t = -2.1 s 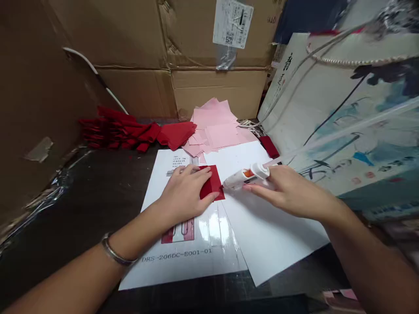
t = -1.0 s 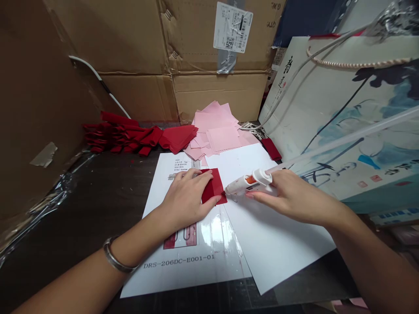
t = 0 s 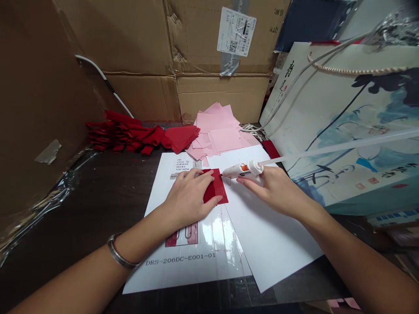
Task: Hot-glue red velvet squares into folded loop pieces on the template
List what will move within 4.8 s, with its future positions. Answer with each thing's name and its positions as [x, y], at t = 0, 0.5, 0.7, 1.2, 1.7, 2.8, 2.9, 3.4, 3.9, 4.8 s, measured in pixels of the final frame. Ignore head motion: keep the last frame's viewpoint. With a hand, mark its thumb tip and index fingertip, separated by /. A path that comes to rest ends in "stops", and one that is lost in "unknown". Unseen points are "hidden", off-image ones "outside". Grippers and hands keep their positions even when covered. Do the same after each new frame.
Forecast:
red velvet square: [216, 187] [216, 187] [215, 187] [215, 188] [214, 187] [212, 188] [211, 188] [208, 187] stops
white hot glue gun: [246, 170] [256, 158] stops
left hand: [221, 196]/[216, 181] [220, 196]/[215, 181] [221, 197]/[216, 182] [222, 197]/[216, 182] [212, 195]/[216, 179] [213, 198]/[209, 183] [214, 198]/[208, 184] [206, 195]/[204, 182] [203, 193]/[206, 181] [201, 194]/[208, 176]
right hand: [242, 179]/[237, 179] [249, 163]/[243, 157] [249, 161]/[245, 156] [244, 195]/[238, 189] [226, 174]/[225, 182] [223, 187]/[209, 181] [221, 188]/[209, 180] [214, 191]/[203, 178] [211, 195]/[201, 179] [211, 197]/[203, 192]

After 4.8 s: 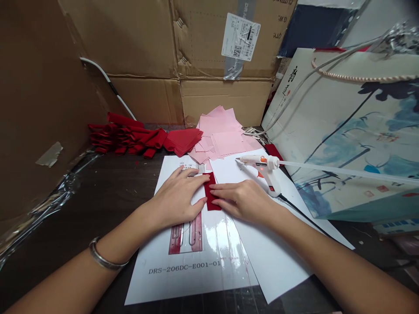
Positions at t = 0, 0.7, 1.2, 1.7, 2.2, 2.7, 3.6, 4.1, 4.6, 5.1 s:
left hand: [205, 198]/[212, 180] [206, 198]/[211, 183] [206, 196]/[211, 180] [206, 195]/[210, 179] [205, 197]/[211, 181] [206, 196]/[212, 179] [205, 187]/[211, 178] [206, 188]/[210, 180] [207, 184]/[208, 171] [210, 178]/[204, 166]
right hand: [216, 202]/[207, 197] [212, 224]/[215, 209] [214, 221]/[215, 208] [209, 224]/[218, 216] [211, 229]/[216, 218] [210, 229]/[215, 217] [213, 224]/[220, 219] [216, 227]/[215, 216] [218, 195]/[221, 198] [213, 202]/[214, 203]

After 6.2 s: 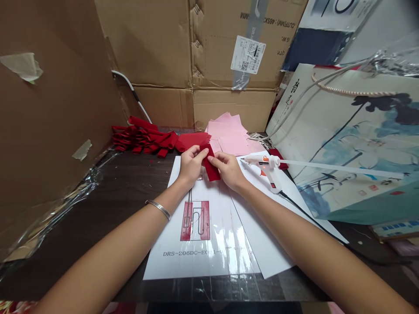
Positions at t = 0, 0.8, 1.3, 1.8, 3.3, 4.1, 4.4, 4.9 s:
red velvet square: [210, 163] [205, 166] [202, 162] [202, 160] [208, 153] [213, 152] stops
left hand: [211, 150]/[206, 156] [206, 151]/[203, 155] [200, 147]/[197, 153] [195, 146]/[194, 153] [204, 149]/[202, 150] [205, 149]/[207, 151] [208, 148]/[210, 152] [205, 149]/[206, 151]
right hand: [209, 157]/[212, 165] [202, 166]/[204, 169] [201, 174]/[204, 183] [202, 170]/[206, 182] [219, 148]/[222, 153] [225, 148]/[230, 152] stops

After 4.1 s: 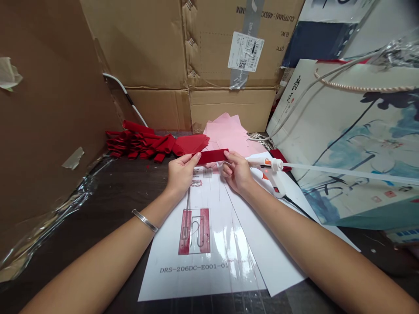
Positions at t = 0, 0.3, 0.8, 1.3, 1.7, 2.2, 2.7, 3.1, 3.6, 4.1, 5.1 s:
red velvet square: [211, 157] [212, 156] [211, 156] [210, 157] [210, 155] [208, 157] [207, 168] [205, 167] [206, 168] [212, 185] [208, 177]
white hot glue gun: [267, 166] [267, 166] [267, 166] [267, 166] [267, 166] [267, 166] [267, 166] [267, 166] [267, 166] [267, 166] [254, 168]
left hand: [203, 153]/[205, 156] [206, 153]/[207, 156] [202, 153]/[204, 155] [202, 153]/[204, 157] [205, 154]/[203, 160] [199, 152]/[199, 158] [211, 176]/[209, 158] [202, 173]/[206, 163] [208, 174]/[208, 163] [218, 187]/[219, 182] [220, 182]/[209, 180]
right hand: [224, 152]/[229, 156] [225, 152]/[231, 156] [222, 150]/[228, 158] [218, 152]/[219, 157] [217, 153]/[218, 157] [219, 150]/[220, 158] [212, 160]/[210, 166] [209, 162]/[208, 165] [214, 166]/[211, 163] [273, 201]/[281, 183] [247, 176]/[252, 182]

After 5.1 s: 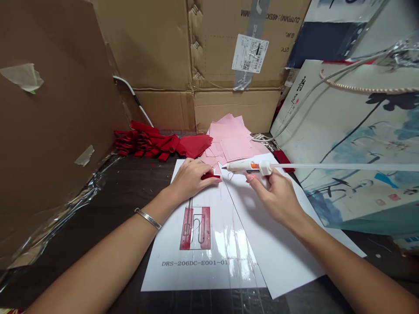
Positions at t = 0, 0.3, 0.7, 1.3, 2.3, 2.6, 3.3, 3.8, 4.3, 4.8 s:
red velvet square: [210, 176] [218, 184] [214, 182] [216, 184] [215, 184] [215, 184] [216, 185] [217, 185] [217, 184] [214, 183]
white hot glue gun: [255, 167] [260, 167] [257, 173] [249, 178] [242, 175] [241, 177] [248, 176] [252, 175] [244, 178] [259, 169]
left hand: [222, 181]/[211, 179] [222, 176]/[222, 176] [219, 187]/[224, 177] [213, 180]/[216, 182] [210, 182]/[214, 183] [211, 182]/[215, 182] [211, 181]/[213, 183] [211, 180]/[215, 180] [212, 181]/[214, 182] [217, 190]/[221, 181]
right hand: [249, 176]/[253, 182] [253, 176]/[258, 177] [253, 181]/[259, 183] [245, 185]/[251, 188] [240, 183]/[248, 184] [242, 184]/[247, 185] [245, 184]/[251, 186] [248, 181]/[253, 185] [243, 186]/[249, 191] [254, 177]/[258, 184]

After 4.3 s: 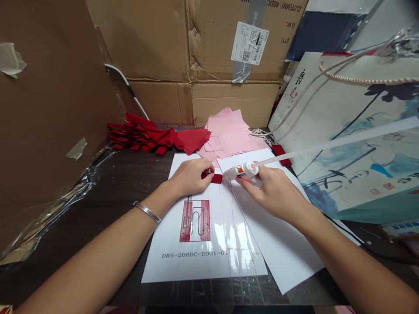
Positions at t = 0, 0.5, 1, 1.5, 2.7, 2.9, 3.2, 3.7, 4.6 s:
red velvet square: [215, 178] [212, 177] [212, 171] [226, 169] [243, 191] [244, 189] [244, 187] [240, 186] [243, 183]
white hot glue gun: [243, 171] [258, 162] [261, 163] stops
left hand: [211, 175]/[213, 176] [216, 183]/[219, 175] [218, 173]/[219, 170] [226, 174]/[232, 165] [236, 189]/[249, 187] [237, 190]/[249, 187] [236, 186]/[246, 185] [239, 188]/[248, 185] [239, 184]/[248, 182]
right hand: [242, 179]/[247, 183] [253, 169]/[256, 177] [257, 171]/[270, 181] [249, 189]/[252, 179] [254, 190]/[247, 188] [255, 188]/[247, 188] stops

